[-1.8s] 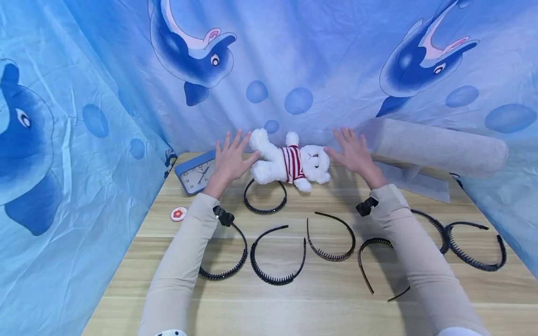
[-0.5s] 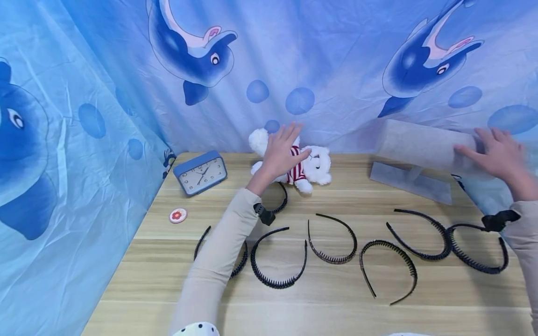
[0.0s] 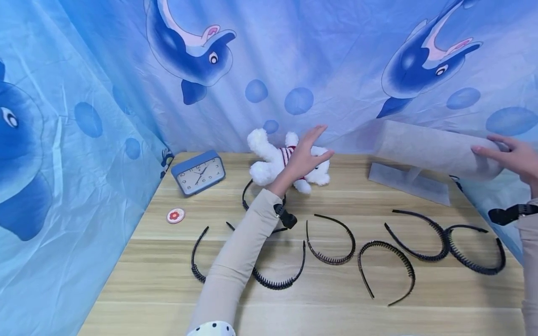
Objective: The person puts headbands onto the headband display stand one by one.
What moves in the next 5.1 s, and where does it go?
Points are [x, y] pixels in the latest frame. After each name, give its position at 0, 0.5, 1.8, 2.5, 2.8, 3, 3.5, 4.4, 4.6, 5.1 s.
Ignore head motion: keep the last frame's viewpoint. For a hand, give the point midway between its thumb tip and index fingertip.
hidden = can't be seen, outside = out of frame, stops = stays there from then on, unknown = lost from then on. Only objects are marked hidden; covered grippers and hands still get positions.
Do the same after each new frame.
gray headband display stand: [435, 153] [432, 152] [401, 159] [389, 162] stops
left hand: [328, 137] [337, 140] [349, 147] [338, 152] [336, 152] [335, 152] [328, 162] [265, 209] [260, 211] [256, 215]
right hand: [490, 138] [479, 136] [443, 143] [431, 146] [429, 146] stops

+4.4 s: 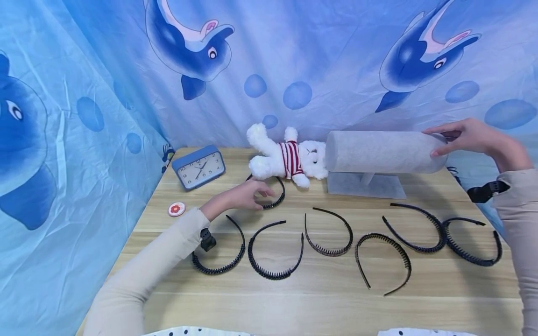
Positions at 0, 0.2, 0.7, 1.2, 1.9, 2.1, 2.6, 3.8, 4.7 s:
black beaded headband: [266, 193] [266, 193] [266, 192] [265, 193] [269, 189] [270, 187] [277, 178] [317, 150] [330, 150]
left hand: [263, 203] [259, 205] [255, 209] [259, 211] [263, 199] [265, 193] [266, 175] [314, 137] [327, 137]

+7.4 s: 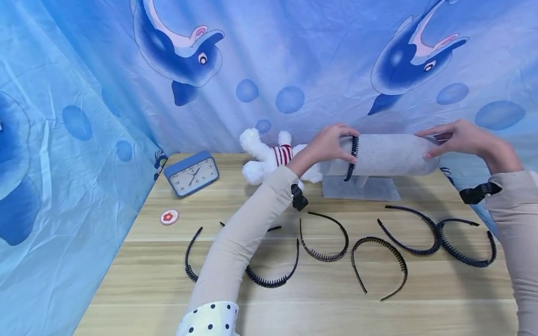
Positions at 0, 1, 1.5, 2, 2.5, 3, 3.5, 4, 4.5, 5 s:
black beaded headband: [353, 157] [388, 157] stops
dark headband with pink beads: [324, 237] [324, 237] [324, 237] [324, 237] [324, 237] [324, 237] [326, 233] [324, 226] [325, 226] [321, 215]
left hand: [357, 148] [392, 146] [398, 143] [367, 149] [325, 191] [311, 238] [313, 250] [314, 246] [317, 244] [316, 224]

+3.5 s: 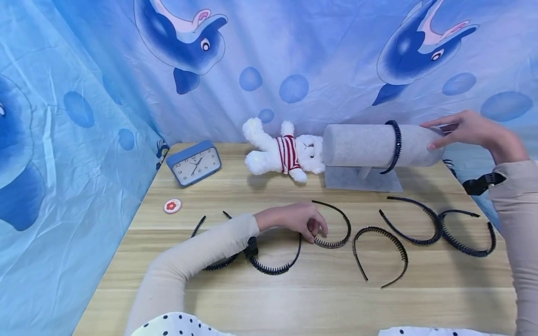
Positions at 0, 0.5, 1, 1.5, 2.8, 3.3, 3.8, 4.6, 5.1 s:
dark headband with pink beads: [329, 225] [327, 218] [328, 218] [325, 206] [302, 161] [309, 149] [319, 142] [330, 146] [328, 146]
left hand: [316, 241] [317, 237] [320, 236] [319, 215] [294, 159] [302, 144] [314, 136] [328, 137] [329, 137]

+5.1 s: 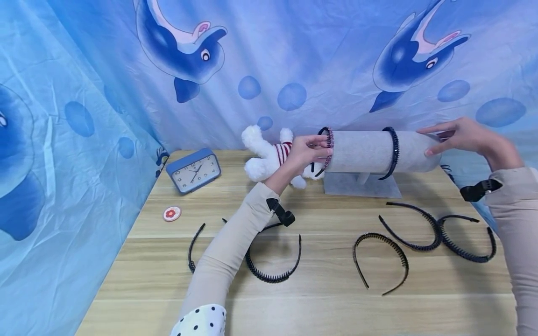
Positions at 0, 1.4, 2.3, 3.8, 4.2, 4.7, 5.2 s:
dark headband with pink beads: [326, 152] [328, 150] [330, 152] [332, 152] [335, 153] [336, 153] [342, 153]
left hand: [327, 143] [329, 137] [329, 140] [339, 142] [338, 143] [338, 144] [345, 144]

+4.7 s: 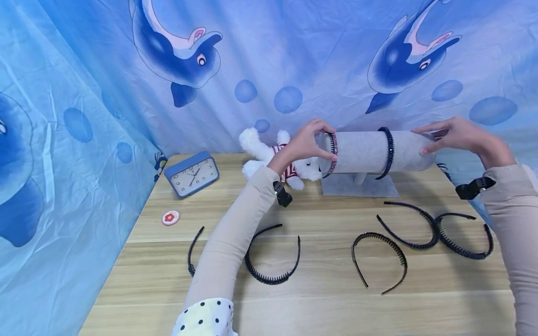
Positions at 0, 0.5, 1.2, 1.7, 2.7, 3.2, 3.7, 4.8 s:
dark headband with pink beads: [332, 154] [338, 155] [351, 154] [363, 154] [377, 154] stops
left hand: [334, 145] [340, 145] [354, 145] [367, 145] [382, 144] [371, 143] [313, 173] [245, 260]

